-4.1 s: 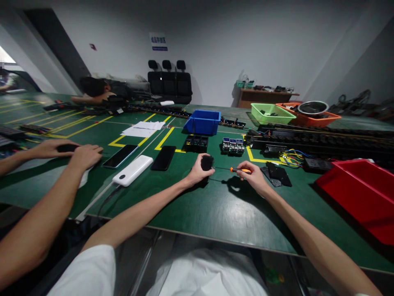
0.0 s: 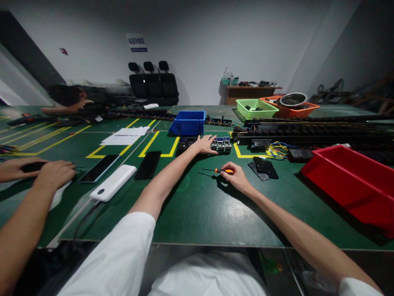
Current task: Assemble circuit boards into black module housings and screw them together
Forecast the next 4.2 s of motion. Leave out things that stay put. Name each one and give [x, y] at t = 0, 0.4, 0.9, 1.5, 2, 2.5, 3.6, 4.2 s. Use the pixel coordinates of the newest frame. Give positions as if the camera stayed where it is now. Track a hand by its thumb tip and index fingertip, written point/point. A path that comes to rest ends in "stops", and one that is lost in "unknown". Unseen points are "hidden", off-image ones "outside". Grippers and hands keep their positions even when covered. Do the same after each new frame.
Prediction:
orange-handled screwdriver: [223, 171] [223, 171] [220, 177] [214, 184] stops
black module housing: hidden hidden [203, 163] [194, 170] hidden hidden hidden [193, 171]
green circuit board with relays: [215, 145] [215, 150] [212, 164] [200, 170] [199, 170] hidden [197, 170] [201, 168]
flat black cover plate: [260, 165] [260, 165] [260, 165] [260, 165] [255, 164] [251, 163] [244, 157] [217, 167]
flat black cover plate: [258, 173] [258, 173] [258, 173] [258, 173] [252, 171] [246, 169] hidden [243, 166]
left hand: [218, 154]/[217, 136] [219, 158]/[217, 140] [217, 174]/[217, 153] [206, 181]/[206, 160] [205, 180]/[206, 161] unknown
right hand: [222, 173]/[222, 171] [222, 174]/[222, 172] [218, 180]/[218, 178] [216, 188]/[213, 185] [244, 162]/[246, 157] [250, 167]/[251, 160] [243, 156]/[245, 156] [221, 171]/[219, 170]

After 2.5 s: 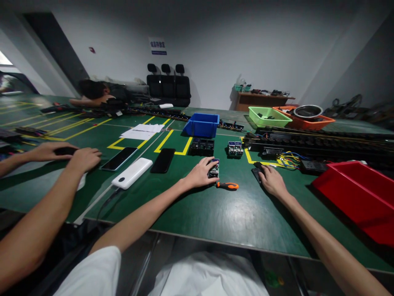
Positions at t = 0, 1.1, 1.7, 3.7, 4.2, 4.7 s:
green circuit board with relays: hidden [212, 169] [217, 168] [221, 162] stops
flat black cover plate: [262, 169] [257, 162] [230, 168] [237, 164] hidden hidden
right hand: [261, 173]/[262, 166] [256, 161]/[258, 161] [233, 173]/[231, 172] [247, 249]/[238, 244] [219, 176]/[222, 155] [219, 178]/[221, 156]

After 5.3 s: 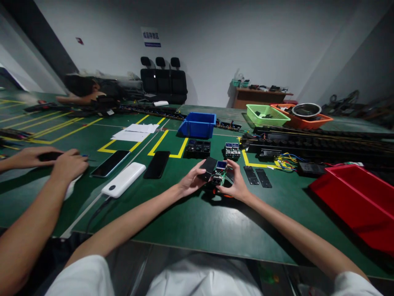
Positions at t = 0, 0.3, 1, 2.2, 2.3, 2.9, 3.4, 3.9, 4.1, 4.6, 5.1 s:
black module housing: [207, 169] [213, 179] [212, 176] [210, 171] stops
green circuit board with relays: [219, 173] [223, 182] [221, 182] [222, 176] stops
left hand: [207, 171]/[210, 160] [217, 180]/[219, 171] [216, 177]/[212, 162] [208, 163]/[216, 165] [207, 162]/[215, 165] [207, 162]/[214, 163] [209, 163]/[215, 165] stops
right hand: [219, 186]/[227, 160] [217, 193]/[225, 166] [218, 191]/[225, 167] [222, 184]/[225, 166] [222, 184]/[225, 165] [222, 182]/[225, 165] [221, 183]/[224, 165] stops

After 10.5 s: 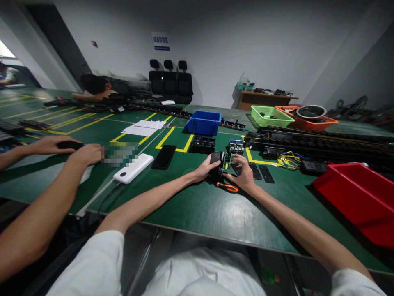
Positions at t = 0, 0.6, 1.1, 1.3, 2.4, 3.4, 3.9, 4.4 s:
left hand: [221, 162]/[221, 154] [222, 166]/[219, 154] [222, 166]/[220, 154] [222, 166]/[220, 154] [225, 169]/[225, 157] [225, 169]/[224, 159] [226, 172]/[224, 160] [226, 172]/[224, 161]

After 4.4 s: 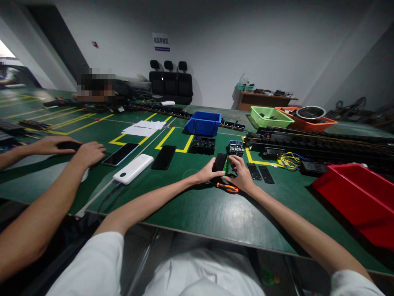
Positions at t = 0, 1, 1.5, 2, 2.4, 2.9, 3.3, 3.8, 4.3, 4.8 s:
green circuit board with relays: [227, 166] [225, 165] [223, 165] [220, 165] [216, 162] [217, 162] [217, 161] [218, 162] [222, 164] [225, 165]
left hand: [226, 173]/[224, 161] [224, 171]/[222, 160] [224, 171]/[221, 160] [222, 168]/[220, 158] [218, 163]/[214, 152] [219, 160]/[217, 155] [217, 159]/[215, 155] [218, 163]/[218, 156] [220, 166]/[220, 156] [220, 163]/[222, 159]
right hand: [224, 176]/[229, 157] [226, 175]/[227, 157] [224, 176]/[225, 158] [224, 175]/[222, 160] [222, 178]/[219, 164] [224, 175]/[220, 164] [227, 172]/[223, 161] [225, 173]/[225, 159] [229, 169]/[232, 158] [233, 165]/[236, 157]

